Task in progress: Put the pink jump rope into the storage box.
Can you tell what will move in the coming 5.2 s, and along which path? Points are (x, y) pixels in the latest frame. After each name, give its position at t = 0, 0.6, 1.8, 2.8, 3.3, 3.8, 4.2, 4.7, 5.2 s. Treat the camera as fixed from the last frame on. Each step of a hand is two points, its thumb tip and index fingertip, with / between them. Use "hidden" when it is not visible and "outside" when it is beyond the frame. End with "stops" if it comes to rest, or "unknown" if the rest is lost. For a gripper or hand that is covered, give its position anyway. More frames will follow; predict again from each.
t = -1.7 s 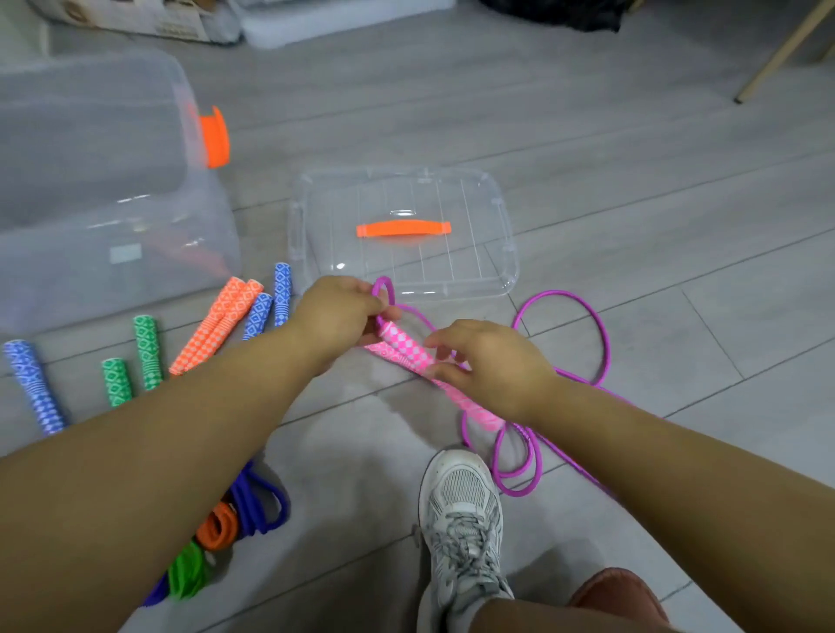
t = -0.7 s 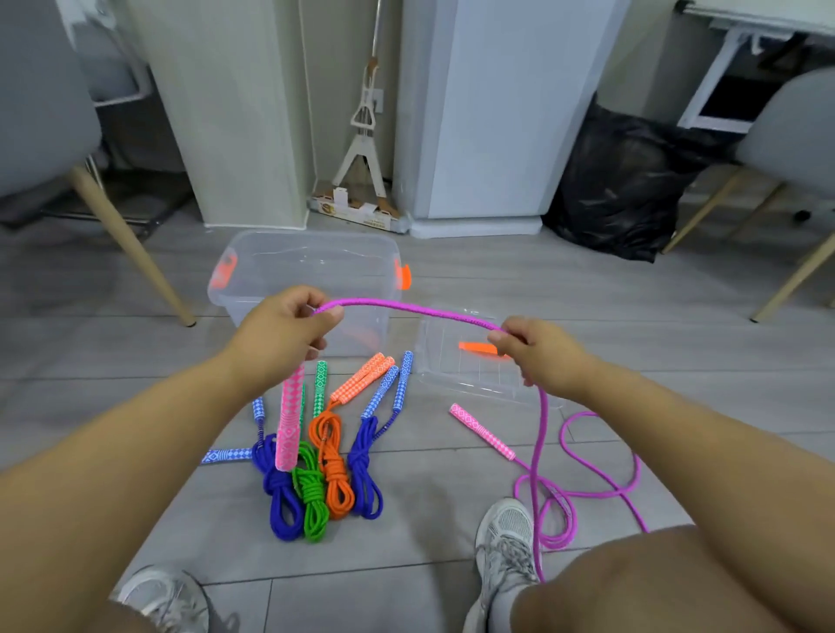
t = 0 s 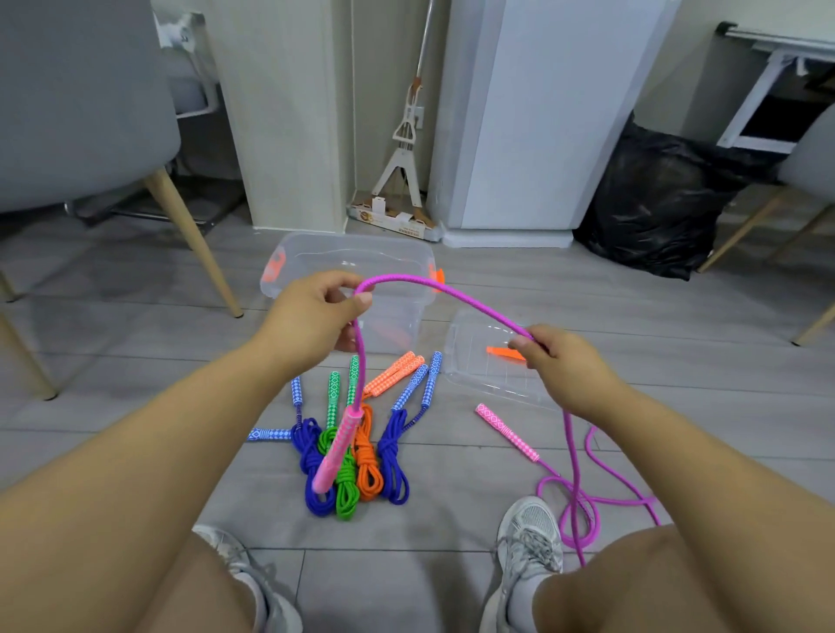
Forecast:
pink jump rope: (483, 311) (442, 333) (406, 357) (426, 378) (413, 354) (393, 304) (376, 276) (369, 330) (372, 322)
left hand: (369, 291)/(374, 289) (347, 252)/(355, 271) (383, 271)/(399, 276) (373, 284)/(386, 291) (398, 298)/(417, 314) (390, 322)/(384, 299) (369, 275)/(380, 290) (382, 273)/(398, 279) (395, 267)/(406, 287)
right hand: (512, 334)/(522, 359) (425, 332)/(420, 329) (398, 360)/(392, 371) (458, 335)/(458, 348) (421, 286)/(424, 296) (450, 323)/(453, 327) (495, 301)/(467, 269) (430, 293)/(411, 278) (391, 309)/(420, 301)

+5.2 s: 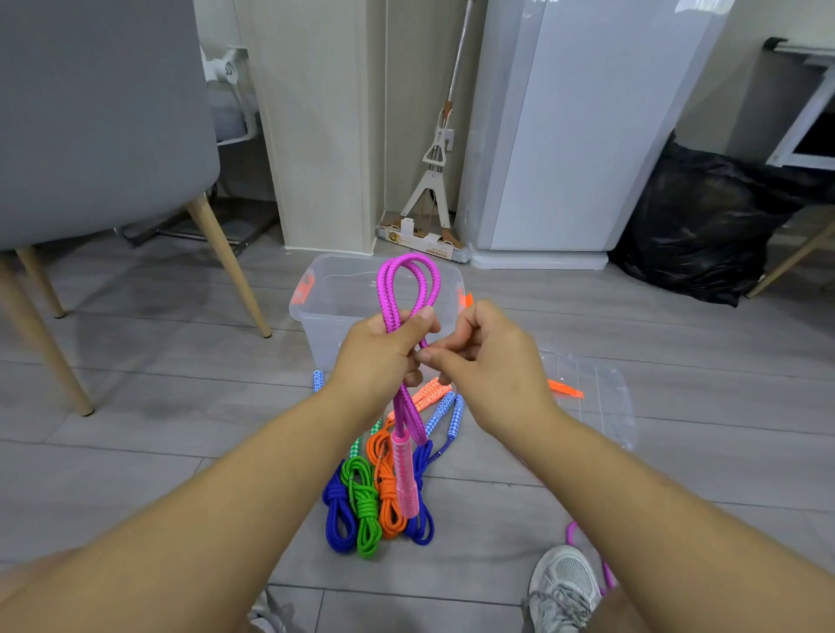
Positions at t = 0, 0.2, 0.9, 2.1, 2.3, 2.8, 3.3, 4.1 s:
pink jump rope: (402, 365) (396, 364) (383, 380) (346, 377) (344, 373) (379, 369) (387, 356) (345, 357)
left hand: (428, 306)/(439, 328) (407, 297)/(412, 325) (378, 303)/(383, 319) (368, 293)/(357, 324) (387, 312)/(357, 323) (404, 317)/(389, 339) (395, 303)/(396, 330) (335, 291)/(339, 290)
right hand: (422, 351)/(455, 346) (430, 366)/(450, 358) (484, 384)/(483, 395) (495, 358)/(486, 361) (521, 358)/(495, 335) (464, 322)/(443, 292) (410, 345)/(386, 322) (507, 420)/(492, 421)

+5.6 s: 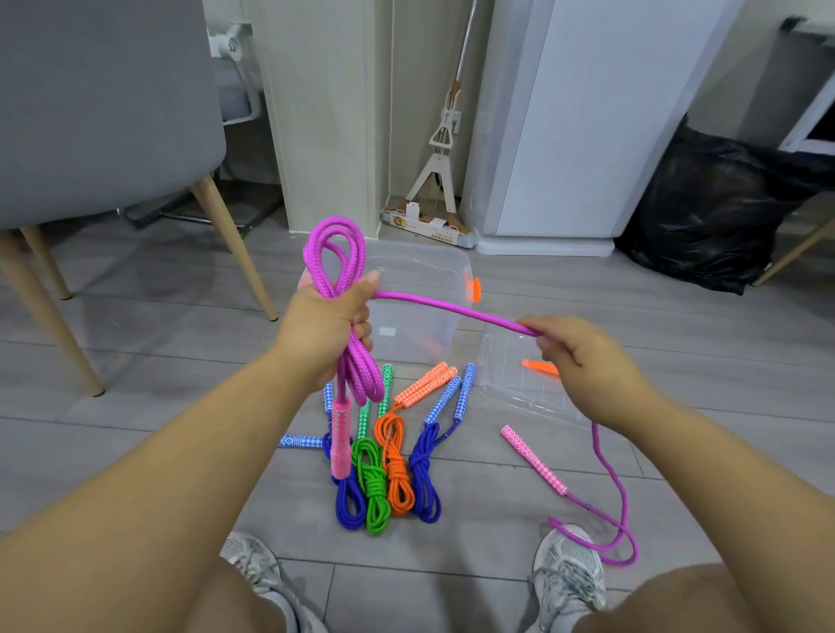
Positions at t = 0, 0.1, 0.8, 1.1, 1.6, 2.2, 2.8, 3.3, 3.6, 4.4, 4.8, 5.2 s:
pink jump rope: (352, 337) (365, 339) (405, 347) (401, 347) (365, 323) (412, 363) (383, 346) (381, 338) (395, 339) (407, 342) (388, 339) (352, 318)
left hand: (378, 277)/(362, 289) (404, 297)/(382, 309) (417, 295)/(419, 324) (421, 301)/(420, 321) (365, 271)/(372, 283) (426, 320)/(431, 338) (401, 300)/(408, 317) (418, 308)/(404, 313) (416, 317)/(416, 318) (425, 295)/(428, 316) (400, 291)/(409, 319) (363, 270)/(365, 272)
right hand: (540, 340)/(513, 329) (546, 337)/(513, 318) (437, 327)/(420, 306) (428, 343)/(420, 329) (525, 393)/(514, 398) (433, 347)/(432, 356) (460, 346)/(465, 354) (531, 322)/(526, 327) (471, 319)/(465, 313) (437, 316)/(425, 314) (451, 342)/(447, 351) (537, 383)/(533, 391)

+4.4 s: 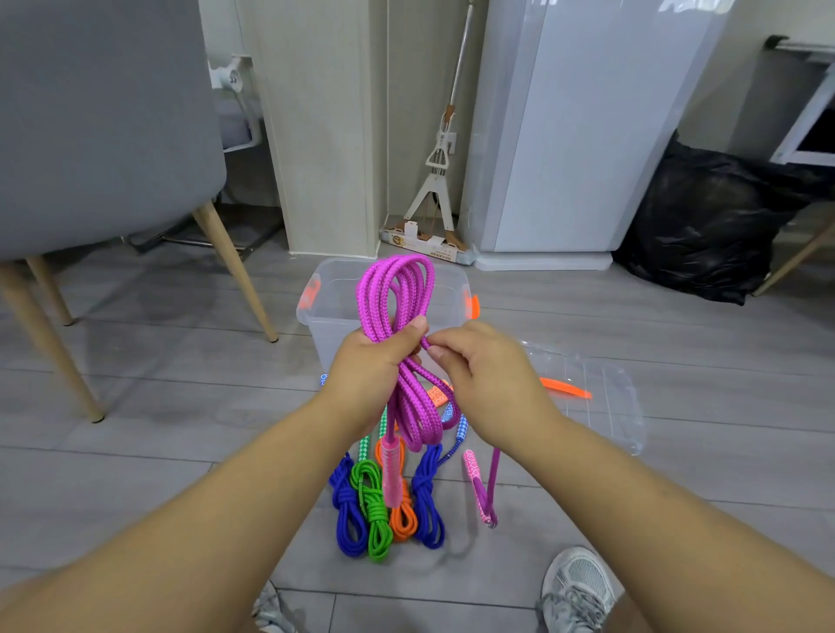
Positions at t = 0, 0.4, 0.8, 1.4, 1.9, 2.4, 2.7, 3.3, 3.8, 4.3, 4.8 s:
pink jump rope: (403, 365) (384, 362) (348, 341) (394, 373) (415, 394) (377, 370) (381, 376) (440, 445) (400, 373) (366, 340) (391, 379)
left hand: (420, 318)/(424, 338) (396, 314)/(404, 342) (359, 294)/(360, 296) (414, 334)/(414, 348) (438, 353)/(439, 376) (437, 352)/(396, 355) (424, 368)/(388, 367) (464, 496)/(464, 456) (452, 360)/(420, 335) (393, 304)/(381, 306) (462, 363)/(424, 354)
right hand: (432, 339)/(421, 337) (448, 365)/(444, 373) (537, 403)/(533, 411) (456, 387)/(452, 393) (423, 382)/(451, 359) (508, 381)/(502, 392) (504, 349)/(481, 348) (447, 316)/(456, 308) (444, 364)/(437, 362) (445, 381)/(435, 391) (458, 351)/(442, 351)

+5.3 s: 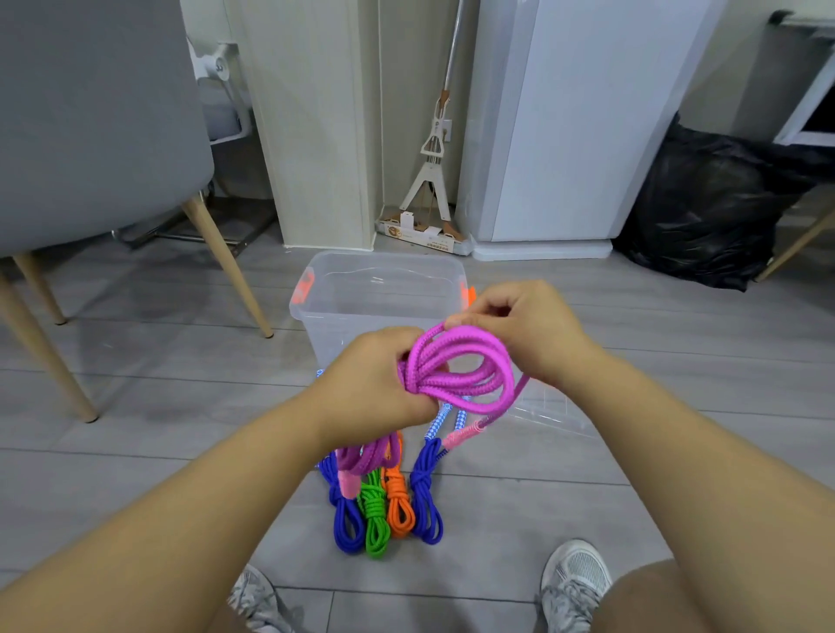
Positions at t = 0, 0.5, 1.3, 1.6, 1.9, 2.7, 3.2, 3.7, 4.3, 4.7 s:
pink jump rope: (411, 389) (401, 362) (418, 412) (416, 392) (387, 355) (408, 409) (393, 372) (373, 358) (391, 392) (404, 375)
left hand: (439, 402)/(439, 382) (436, 358)/(430, 340) (440, 428)/(424, 410) (443, 408)/(450, 347) (418, 340)/(415, 324) (439, 441)/(412, 405) (432, 362)/(423, 318) (417, 323)/(397, 343) (416, 408)/(409, 392) (410, 399)/(425, 346)
right hand: (440, 324)/(454, 331) (416, 371)/(407, 395) (420, 359)/(432, 354) (447, 337)/(446, 345) (444, 362)/(429, 385) (416, 367)/(416, 369) (438, 358)/(436, 386) (414, 378)/(418, 402) (426, 384)/(420, 378) (443, 355)/(454, 366)

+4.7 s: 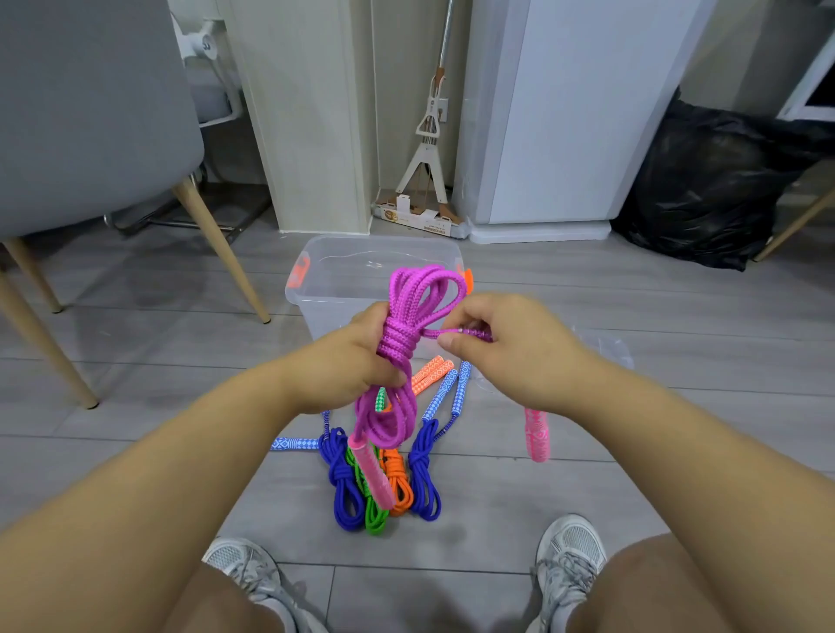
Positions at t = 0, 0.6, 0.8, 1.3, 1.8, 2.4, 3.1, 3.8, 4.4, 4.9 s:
pink jump rope: (397, 352) (403, 327) (376, 301) (373, 296) (393, 292) (385, 277) (383, 263) (378, 272) (417, 322) (432, 319)
left hand: (403, 377)/(418, 324) (425, 335)/(413, 310) (400, 301)/(387, 283) (394, 299)/(378, 275) (416, 302)/(406, 271) (408, 286)/(391, 275) (406, 268)/(394, 283) (405, 278)/(390, 266) (434, 347)/(408, 316) (424, 346)/(391, 327)
right hand: (435, 332)/(445, 343) (434, 358)/(436, 354) (437, 368)/(472, 377) (491, 310)/(490, 319) (521, 257)/(525, 267) (491, 296)/(508, 278) (485, 264)/(493, 247) (427, 317)/(438, 294) (432, 260)/(446, 244) (474, 278)/(481, 255)

